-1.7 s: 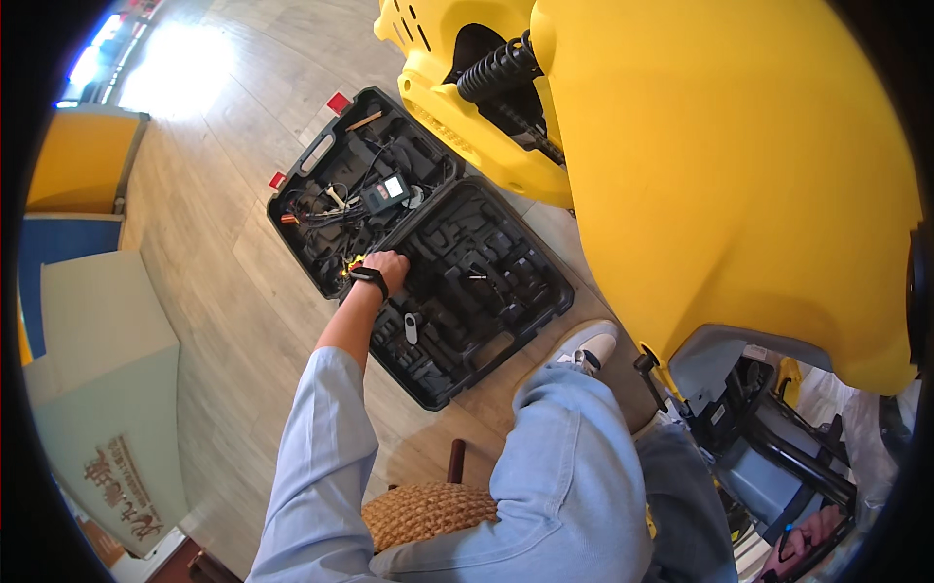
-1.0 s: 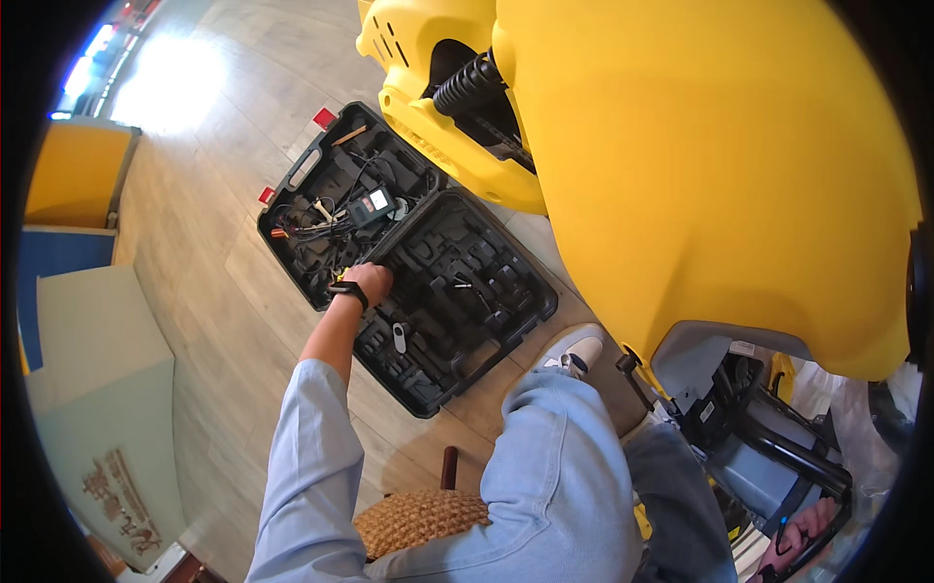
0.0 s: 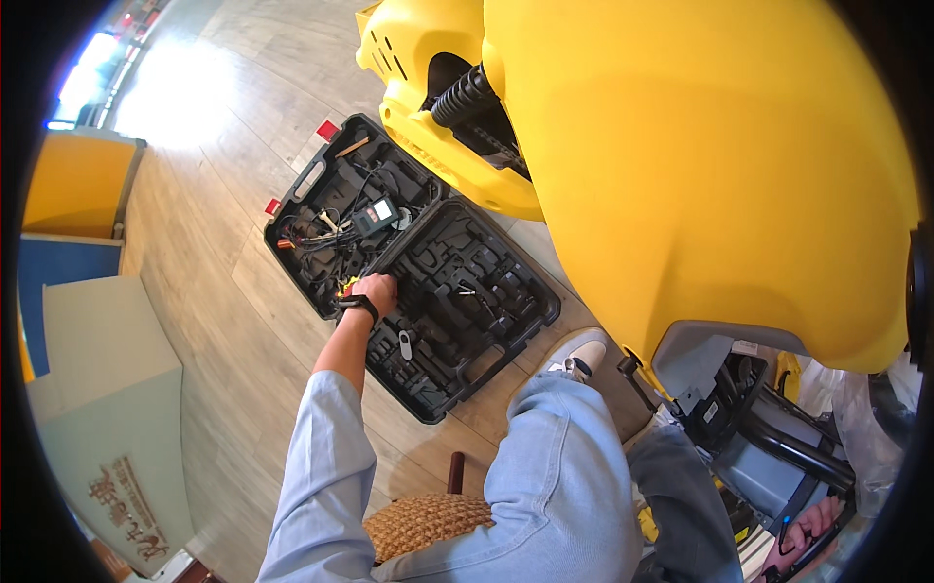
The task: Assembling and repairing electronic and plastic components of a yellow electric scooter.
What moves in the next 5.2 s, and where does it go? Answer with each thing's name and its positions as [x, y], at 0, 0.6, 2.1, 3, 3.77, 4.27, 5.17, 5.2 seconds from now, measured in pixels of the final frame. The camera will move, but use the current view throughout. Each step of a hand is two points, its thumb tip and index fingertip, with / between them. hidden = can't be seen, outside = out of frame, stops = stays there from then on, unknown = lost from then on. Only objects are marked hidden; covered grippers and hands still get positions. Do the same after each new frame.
black oval display unit: [811, 539] [809, 562] [814, 538] [825, 554] [825, 551] [817, 557] hidden hidden
left hand: [390, 297]/[391, 295] [415, 353]/[419, 375] [825, 522]/[824, 516] [805, 573]/[845, 523] [799, 568]/[836, 542] [797, 580]/[839, 532] unknown

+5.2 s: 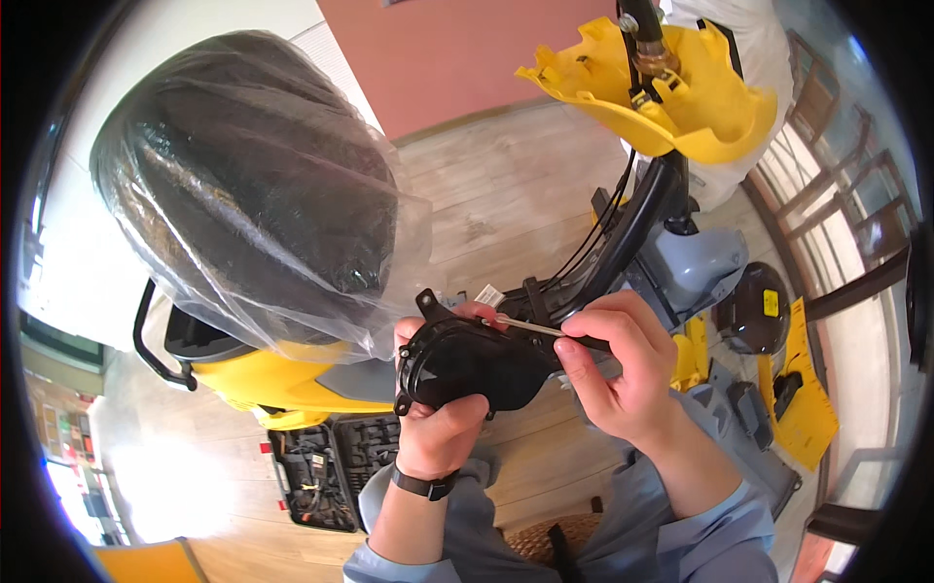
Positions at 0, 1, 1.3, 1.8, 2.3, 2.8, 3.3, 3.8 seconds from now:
black oval display unit: [470, 364] [454, 377] [447, 381] [448, 382] [443, 383] [442, 386] [445, 389] [452, 390]
black-handled screwdriver: [566, 335] [557, 349] [564, 355] [562, 351] [554, 360] stops
small metal screw: hidden [489, 333] [478, 334] [474, 333] [469, 338] [468, 337] [470, 337] [478, 340]
left hand: [487, 405]/[436, 329] [487, 392]/[431, 356] [479, 385]/[428, 362] [481, 380]/[422, 358] [474, 387]/[422, 360] [470, 386]/[414, 373] [469, 385]/[418, 375] [474, 384]/[429, 374]
right hand: [565, 336]/[577, 326] [559, 354]/[569, 330] [563, 360]/[589, 328] [561, 367]/[591, 344] [557, 373]/[585, 359] [551, 369]/[582, 357] [547, 376]/[577, 356] [544, 371]/[569, 362]

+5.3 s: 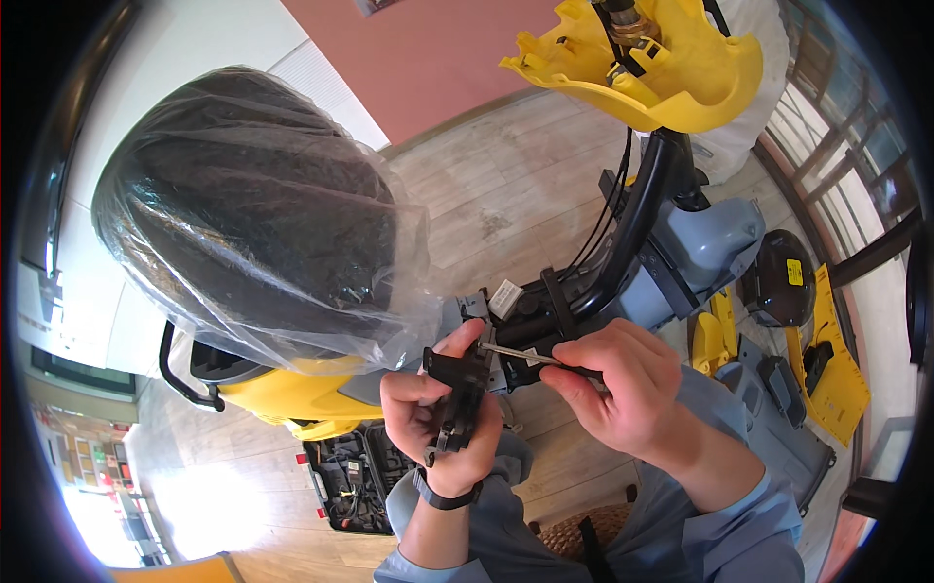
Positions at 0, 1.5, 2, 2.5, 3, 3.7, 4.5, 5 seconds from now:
black oval display unit: [460, 396] [472, 389] [481, 391] [479, 368] [515, 358] [514, 301] [682, 354] [728, 415]
black-handled screwdriver: [552, 361] [530, 352] [531, 351] [583, 340] [604, 312] [538, 369] [698, 411] [733, 412]
small metal screw: [482, 345] [498, 341] [503, 341] hidden hidden hidden hidden hidden
left hand: [484, 391]/[433, 385] [496, 389]/[451, 373] [502, 391]/[460, 376] [480, 397]/[444, 343] [493, 363]/[502, 316] [491, 375]/[521, 314] [676, 332]/[688, 300] [708, 427]/[718, 384]
right hand: [541, 371]/[570, 359] [548, 362]/[553, 350] [543, 362]/[562, 362] [575, 346]/[592, 349] [553, 379]/[608, 334] [545, 363]/[581, 367] [695, 416]/[694, 417] [731, 409]/[732, 403]

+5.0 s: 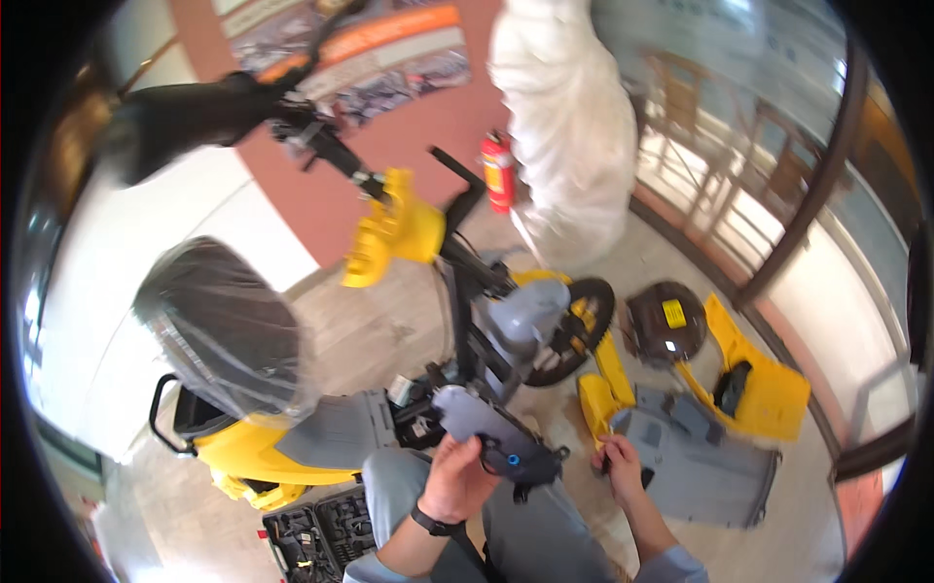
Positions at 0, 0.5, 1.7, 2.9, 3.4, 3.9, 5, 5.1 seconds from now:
black oval display unit: [496, 434] [456, 467] [481, 518] [563, 473] [583, 468] [523, 448] [588, 390] [611, 357]
black-handled screwdriver: [607, 449] hidden hidden [476, 453] hidden hidden hidden hidden
left hand: [469, 440]/[486, 414] [427, 478]/[429, 461] [443, 499]/[440, 491] [478, 420]/[483, 417] [492, 408]/[496, 411] [463, 409]/[477, 418] [572, 381]/[572, 372] [597, 351]/[595, 349]
right hand: [605, 446]/[604, 441] [521, 480]/[513, 465] [468, 534]/[459, 523] [582, 486]/[563, 480] [623, 471]/[579, 479] [529, 467]/[522, 436] [656, 467]/[664, 466] [636, 475]/[648, 471]

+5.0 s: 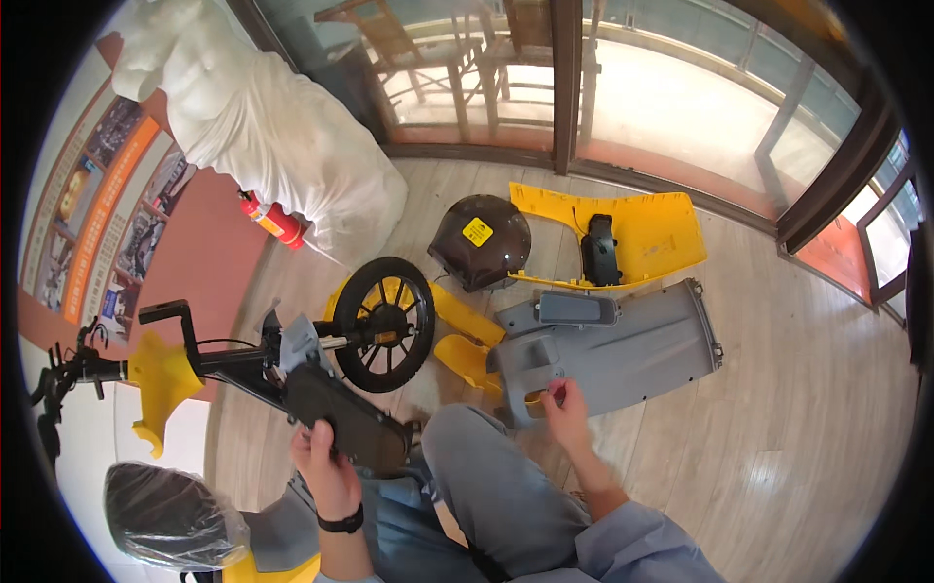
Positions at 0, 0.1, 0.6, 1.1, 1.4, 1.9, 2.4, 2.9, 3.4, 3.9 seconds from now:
black oval display unit: [347, 418] [347, 376] [353, 336] [351, 341] [346, 344] [340, 351] [369, 343] [396, 345] [345, 378] [318, 376]
curved yellow plastic trim panel: [467, 361] [467, 361] [467, 361] [467, 361] [467, 361] [459, 370] [493, 400] [475, 373] [490, 395] [482, 360]
left hand: [319, 425]/[323, 412] [322, 385]/[326, 380] [332, 344]/[334, 349] [331, 348]/[333, 353] [324, 350]/[329, 354] [317, 355]/[324, 367] [367, 348]/[371, 359] [389, 337]/[394, 355] [329, 376]/[341, 386] [301, 378]/[313, 387]
right hand: [539, 399]/[549, 391] [539, 407]/[550, 395] [537, 440]/[543, 411] [517, 426]/[526, 403] [494, 403]/[498, 391] [493, 403]/[495, 400] [502, 400]/[505, 395] [519, 375]/[519, 372] [508, 396]/[515, 393] [511, 375]/[506, 373]

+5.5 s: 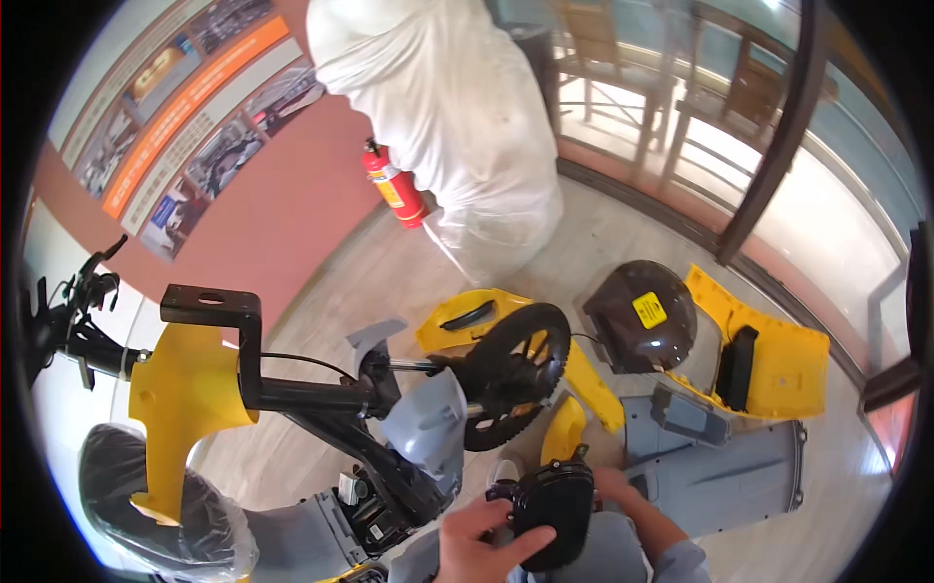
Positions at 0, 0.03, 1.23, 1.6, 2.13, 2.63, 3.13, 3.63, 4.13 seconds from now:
black oval display unit: [555, 513] [553, 512] hidden hidden hidden hidden [576, 538] outside outside
yellow cover with oval opening: [471, 319] [471, 319] [471, 317] [473, 317] [498, 306] [515, 262] [607, 237] [544, 559] outside
left hand: [538, 528]/[515, 528] [537, 525]/[513, 530] [538, 509]/[528, 501] [542, 506]/[530, 496] [555, 525]/[544, 509] [563, 524]/[554, 510] [574, 540]/[564, 533] outside outside
right hand: [580, 488]/[591, 486] [585, 478]/[596, 477] [541, 329]/[534, 322] [535, 331]/[529, 323] [558, 295]/[554, 292] [585, 270]/[582, 266] [697, 260]/[691, 251] [763, 379]/[759, 366] [642, 529]/[636, 493]

